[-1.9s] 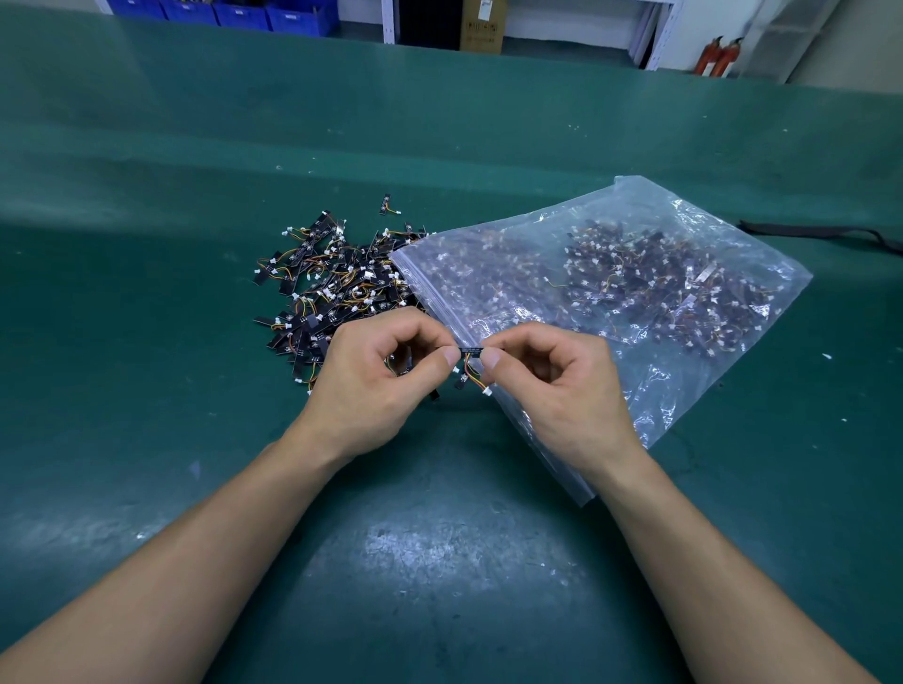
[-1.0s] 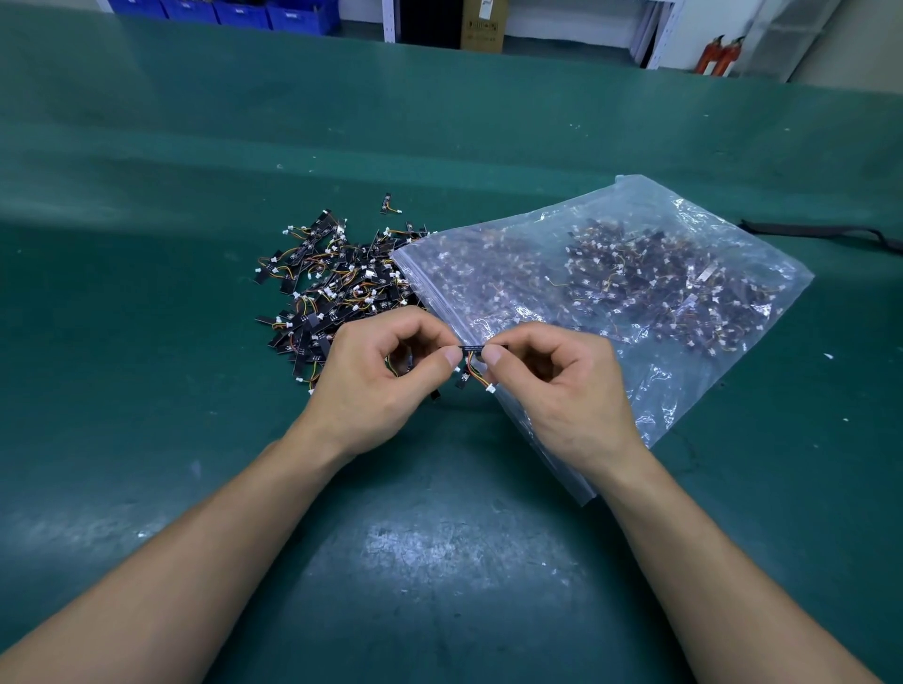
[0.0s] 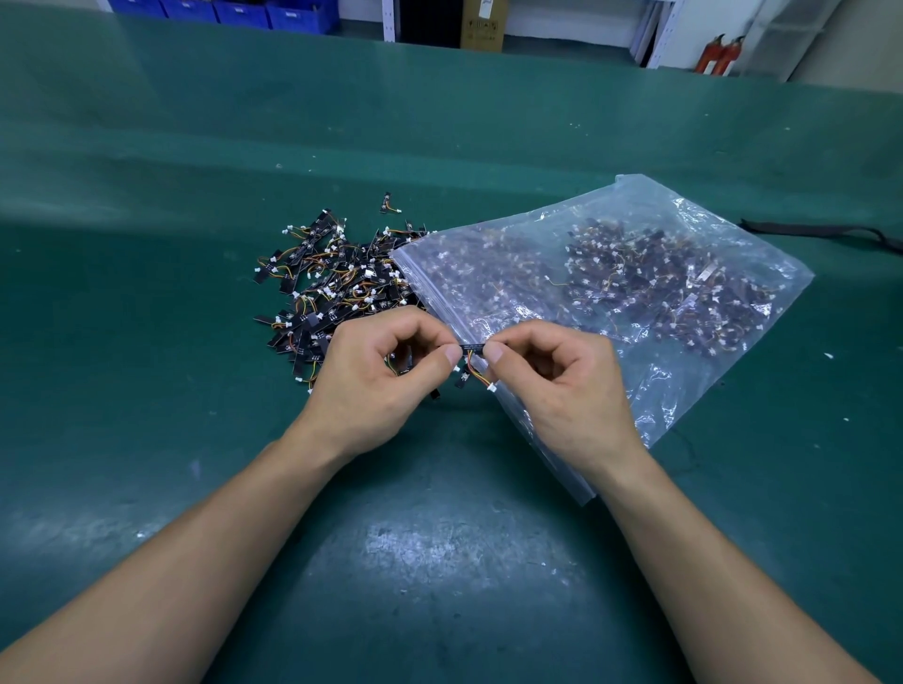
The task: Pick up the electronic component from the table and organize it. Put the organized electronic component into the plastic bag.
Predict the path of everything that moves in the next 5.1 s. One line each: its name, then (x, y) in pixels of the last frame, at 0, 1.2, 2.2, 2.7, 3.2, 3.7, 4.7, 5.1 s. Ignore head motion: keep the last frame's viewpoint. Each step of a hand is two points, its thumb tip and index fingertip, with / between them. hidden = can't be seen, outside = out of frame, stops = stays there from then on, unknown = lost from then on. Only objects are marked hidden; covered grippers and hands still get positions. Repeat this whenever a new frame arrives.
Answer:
small black wired component: (474, 353) (475, 352) (473, 357) (478, 353) (483, 357) (523, 333) hidden hidden
clear zip bag of components: (604, 307) (604, 307) (604, 307) (604, 307) (607, 306) (620, 297) (598, 307) (598, 307)
left hand: (454, 347)/(455, 356) (456, 349)/(456, 358) (456, 351)/(456, 361) (453, 349)/(453, 358) (456, 352)/(456, 363) (513, 322)/(512, 326) (448, 375)/(440, 357) (450, 372)/(450, 362)
right hand: (486, 347)/(481, 359) (488, 351)/(481, 362) (487, 349)/(482, 363) (514, 350)/(489, 344) (510, 360)/(510, 341) (540, 328)/(530, 315) (495, 356)/(495, 360) (493, 357)/(491, 363)

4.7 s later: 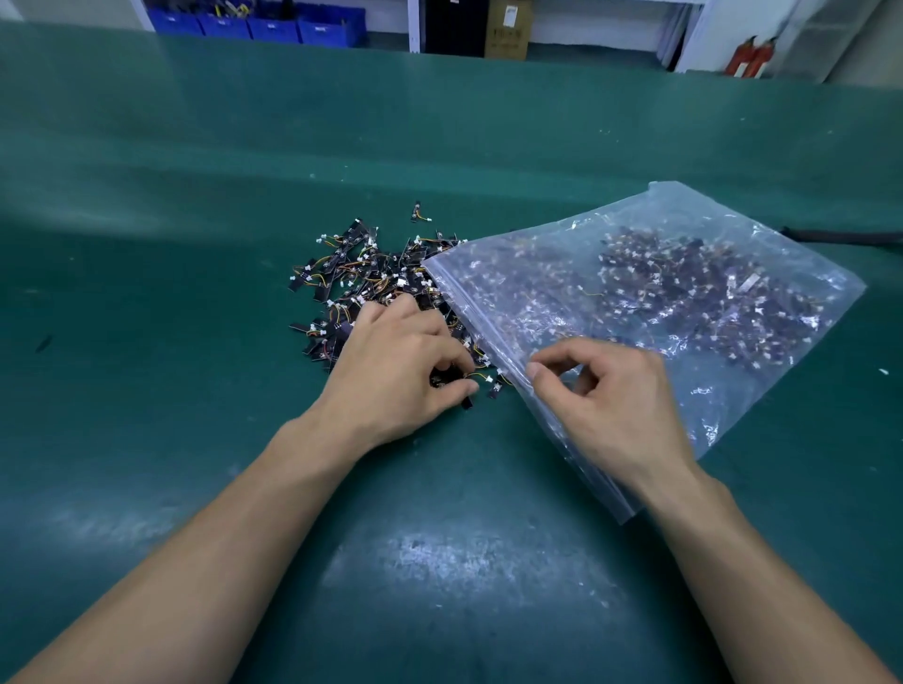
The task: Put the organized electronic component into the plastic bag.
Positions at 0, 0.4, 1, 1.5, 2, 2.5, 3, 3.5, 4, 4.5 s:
small black wired component: hidden hidden (493, 361) (513, 362) (505, 362) stops
left hand: (482, 386)/(474, 367) (484, 383)/(484, 373) (479, 344)/(486, 344) (481, 341)/(499, 329) (489, 365)/(495, 371) (492, 365)/(492, 376) (491, 364)/(492, 371) (490, 363)/(491, 373) stops
right hand: (532, 368)/(531, 372) (530, 369)/(527, 375) (509, 371)/(502, 367) (523, 358)/(522, 377) (517, 363)/(508, 374) (518, 366)/(509, 376) (515, 364)/(511, 384) (517, 367)/(512, 381) (517, 367)/(508, 369) (515, 366)/(512, 380)

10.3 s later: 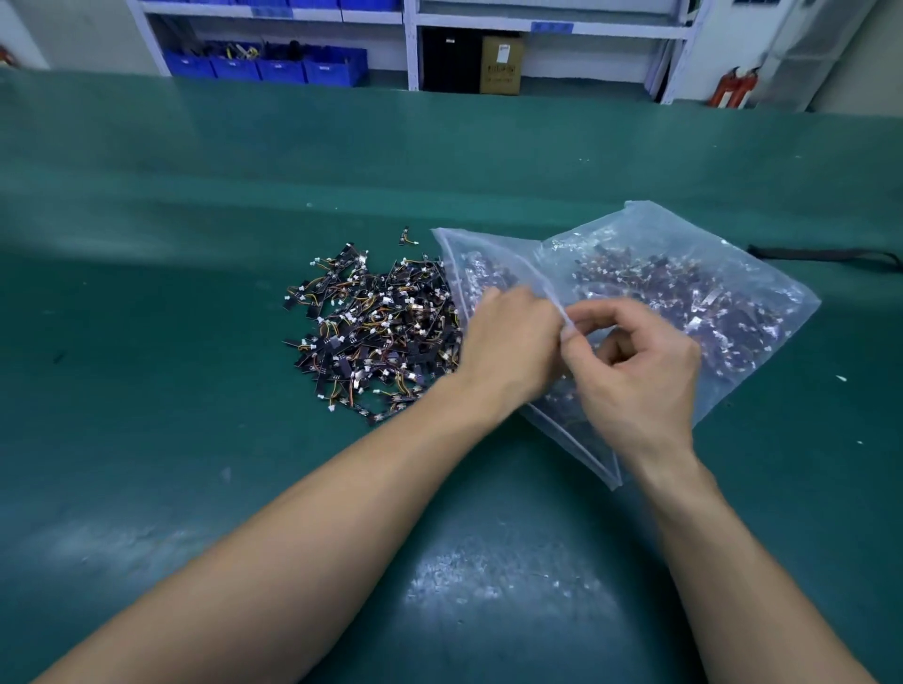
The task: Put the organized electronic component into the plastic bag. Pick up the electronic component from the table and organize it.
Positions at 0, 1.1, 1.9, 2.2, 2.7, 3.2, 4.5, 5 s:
small black wired component: hidden hidden hidden (459, 350) (479, 367) stops
clear zip bag of components: (626, 313) (594, 331) stops
left hand: (570, 331)/(559, 343) (398, 294)/(398, 297) (408, 309)/(408, 315) (436, 327)/(440, 327) (457, 349)/(465, 329) (465, 355)/(464, 365) (472, 364)/(472, 371) (471, 361)/(471, 371)
right hand: (571, 332)/(565, 317) (506, 375)/(501, 377) (496, 377)/(492, 371) (481, 379)/(486, 369) (490, 373)/(492, 375) (490, 363)/(487, 379) stops

